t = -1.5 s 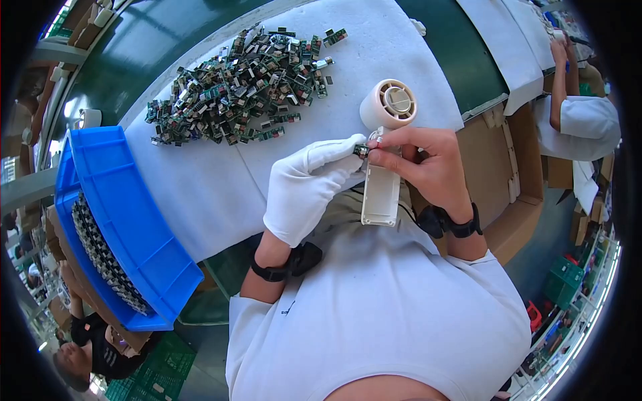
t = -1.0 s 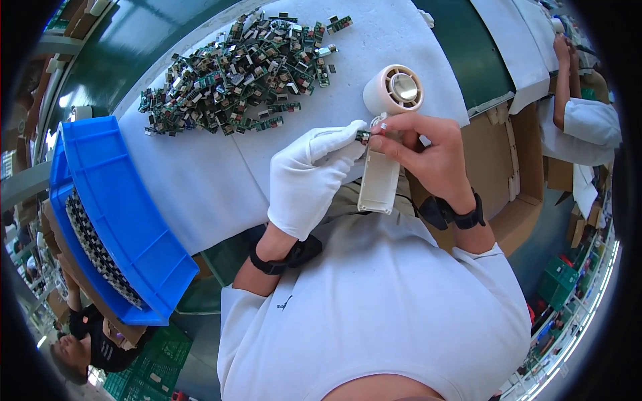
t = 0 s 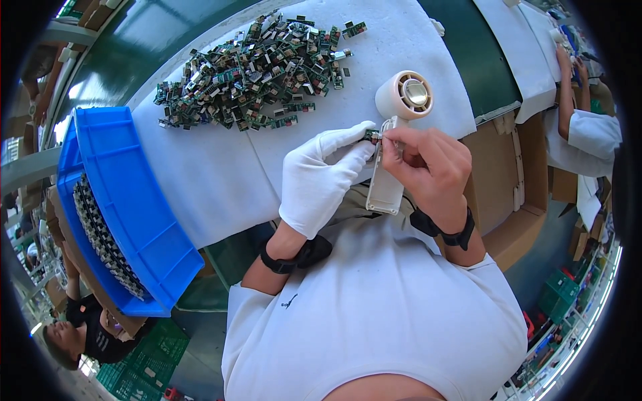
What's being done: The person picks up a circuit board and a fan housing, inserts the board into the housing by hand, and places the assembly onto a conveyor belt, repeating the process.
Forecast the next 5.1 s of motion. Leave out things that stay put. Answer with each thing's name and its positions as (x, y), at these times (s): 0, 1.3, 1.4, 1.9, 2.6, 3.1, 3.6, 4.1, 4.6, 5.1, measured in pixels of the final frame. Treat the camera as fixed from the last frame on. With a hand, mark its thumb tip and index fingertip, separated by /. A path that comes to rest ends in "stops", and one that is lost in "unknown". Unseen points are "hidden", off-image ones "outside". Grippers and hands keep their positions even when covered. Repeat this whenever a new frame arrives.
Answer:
white handheld fan housing: (394, 140) (397, 142) (397, 139) (396, 133) outside (162, 15) stops
white handheld fan housing: hidden hidden hidden hidden outside outside (421, 48) (410, 112) (407, 112) (406, 126)
small green circuit board: (372, 135) (379, 144) (382, 144) (379, 132) outside outside outside hidden hidden hidden
small green circuit board: hidden hidden hidden hidden hidden hidden (308, 132) (331, 129) (353, 126) (373, 123)
left hand: (366, 149)/(364, 126) (367, 157)/(372, 132) (366, 157)/(375, 132) (372, 156)/(377, 128) (294, 140)/(293, 117) (302, 140)/(302, 121) (305, 145)/(306, 120) (386, 181)/(401, 162) (377, 172)/(390, 148) (364, 135)/(362, 108)
right hand: (390, 143)/(393, 137) (390, 152)/(394, 144) (389, 154)/(390, 144) (381, 150)/(382, 135) outside outside (445, 101)/(437, 106) (405, 131)/(402, 113) (391, 121)/(390, 112) (389, 137)/(388, 129)

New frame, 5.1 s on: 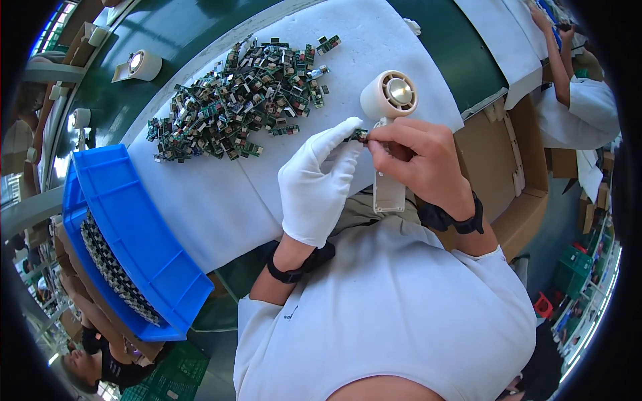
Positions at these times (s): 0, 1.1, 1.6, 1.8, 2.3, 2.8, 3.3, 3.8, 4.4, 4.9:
white handheld fan housing: (389, 135) (387, 140) (380, 142) (381, 140) (379, 143) (375, 139) (372, 142) (368, 148) (373, 143) (383, 143)
small green circuit board: (358, 135) (368, 145) (354, 135) (356, 136) (359, 138) (351, 134) (348, 138) (353, 145) (357, 145) (365, 149)
left hand: (351, 148)/(346, 121) (360, 159)/(363, 135) (355, 151)/(348, 124) (355, 152)/(350, 126) (356, 152)/(353, 128) (352, 148)/(346, 124) (351, 149)/(347, 125) (356, 150)/(353, 126) (358, 155)/(357, 130) (361, 165)/(360, 139)
right hand: (375, 147)/(373, 139) (375, 152)/(377, 148) (384, 174)/(373, 168) (381, 168)/(373, 160) (378, 144)/(376, 135) (373, 161)/(368, 155) (374, 136)/(373, 129) (380, 140)/(377, 132) (380, 145)/(375, 136) (369, 151)/(371, 146)

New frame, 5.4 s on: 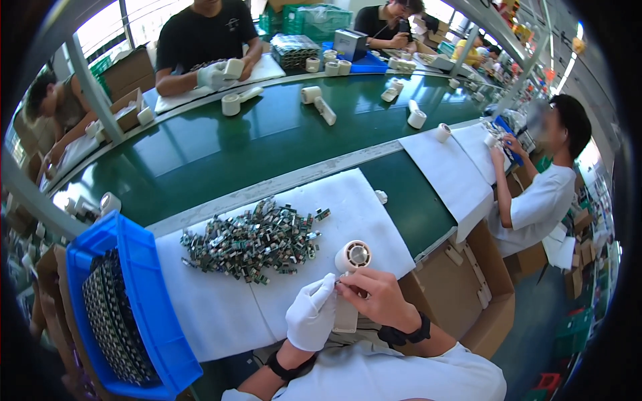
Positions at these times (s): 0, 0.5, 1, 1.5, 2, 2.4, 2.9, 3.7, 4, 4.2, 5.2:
white handheld fan housing: (349, 281) (350, 279) (338, 274) (250, 131) (174, 160) stops
white handheld fan housing: (239, 100) (239, 100) (239, 100) (239, 100) (239, 100) (185, 111) (212, 120) (357, 255) (353, 253) (358, 252) (357, 263)
small green circuit board: (337, 284) (335, 284) (316, 284) (239, 121) (164, 155) stops
small green circuit board: hidden hidden hidden hidden hidden hidden hidden hidden (252, 289) (253, 285) (301, 291)
left hand: (334, 295)/(333, 278) (333, 298)/(330, 282) (268, 304)/(257, 285) (269, 307)/(262, 289) (267, 307)/(262, 290) (268, 306)/(265, 291) (267, 303)/(263, 288) (261, 287)/(251, 286) (255, 287)/(245, 284) (255, 289)/(243, 280) (304, 298)/(299, 277)
right hand: (339, 288)/(341, 283) (336, 296)/(337, 287) (357, 268)/(343, 234) (268, 127)/(285, 117) (212, 130)/(217, 121) (217, 126)/(218, 114) (247, 126)/(253, 143) (358, 270)/(364, 274) (347, 268)/(344, 258) (348, 269)/(345, 260) (341, 273)/(341, 270)

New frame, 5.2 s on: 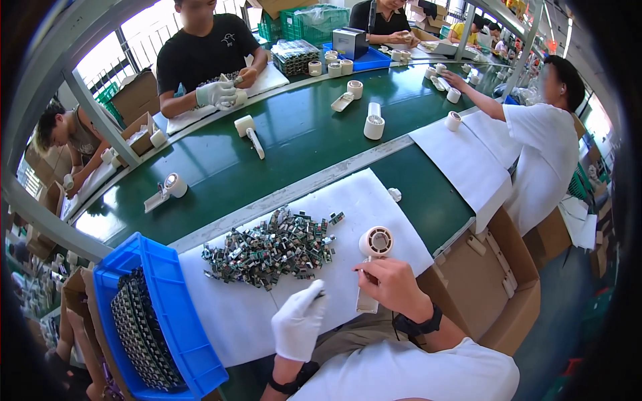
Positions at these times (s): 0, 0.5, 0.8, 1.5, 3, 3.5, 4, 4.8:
small green circuit board: (321, 295) (336, 280) (339, 271) (349, 271) (358, 271) (359, 269) (365, 268) (368, 271)
left hand: (325, 301)/(318, 282) (340, 287)/(333, 271) (338, 281)/(333, 262) (349, 280)/(344, 262) (355, 280)/(350, 265) (358, 276)/(355, 262) (361, 276)/(359, 262) (364, 280)/(362, 264)
right hand: (360, 274)/(360, 272) (363, 277)/(362, 275) (364, 268)/(361, 263) (367, 276)/(362, 271) (367, 282)/(366, 273) (368, 284)/(362, 271) (376, 278)/(374, 267) (378, 272)/(390, 273)

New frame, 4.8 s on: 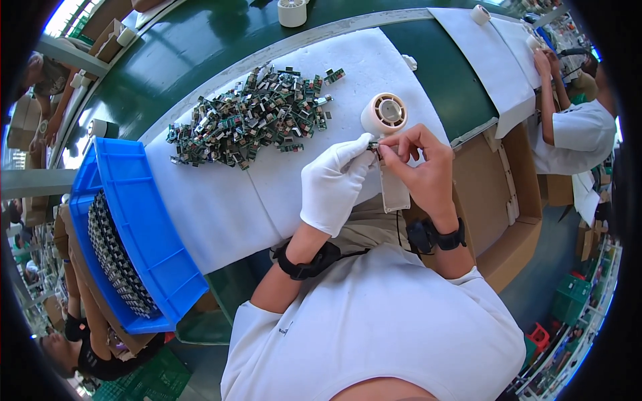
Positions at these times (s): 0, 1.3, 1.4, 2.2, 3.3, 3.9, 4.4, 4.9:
white handheld fan housing: (389, 147) (360, 6) outside (238, 12) stops
white handheld fan housing: (292, 11) (292, 11) (292, 11) outside (385, 142) (377, 132) (378, 136) (367, 150)
small green circuit board: (373, 146) (348, 5) outside hidden hidden hidden hidden hidden
left hand: (367, 158)/(365, 137) (313, 167)/(306, 138) (314, 166)/(308, 139) (320, 160)/(317, 140) (352, 177)/(349, 166) (351, 171)/(350, 161) (332, 152)/(331, 140) (342, 160)/(340, 139)
right hand: (386, 150)/(402, 153) (370, 9)/outside outside outside (371, 169)/(356, 159) (362, 144)/(354, 134) (364, 143)/(360, 137) (362, 159)/(359, 150)

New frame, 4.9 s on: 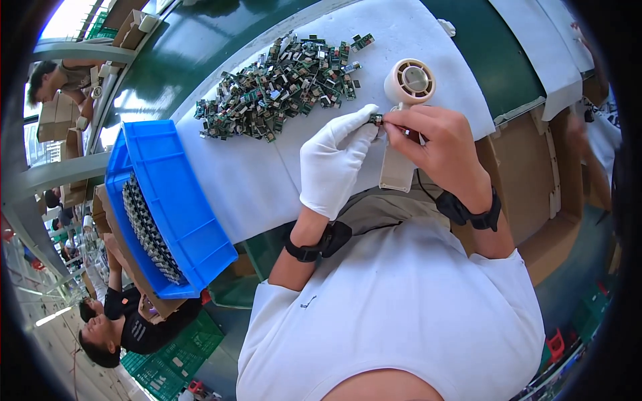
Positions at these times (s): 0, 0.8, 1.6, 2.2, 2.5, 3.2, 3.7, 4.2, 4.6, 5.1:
white handheld fan housing: (404, 118) (419, 116) (412, 112) (407, 112) (405, 109) (397, 106) (396, 106) (409, 115) stops
small green circuit board: (376, 119) (409, 113) (386, 111) (380, 108) (377, 106) (377, 104) (373, 102) (389, 113) (387, 115) (392, 112)
left hand: (372, 130)/(370, 107) (396, 134)/(395, 101) (386, 125)/(381, 104) (377, 120)/(372, 97) (374, 118)/(371, 96) (373, 118)/(366, 94) (373, 115)/(363, 91) (383, 127)/(377, 102) (381, 129)/(379, 106) (384, 136)/(386, 109)
right hand: (394, 129)/(390, 119) (410, 123)/(410, 120) (407, 129)/(398, 112) (400, 115)/(398, 108) (399, 111)/(393, 98) (394, 108)/(393, 102) (392, 107)/(389, 100) (408, 118)/(404, 110) (407, 123)/(403, 113) (400, 131)/(400, 119)

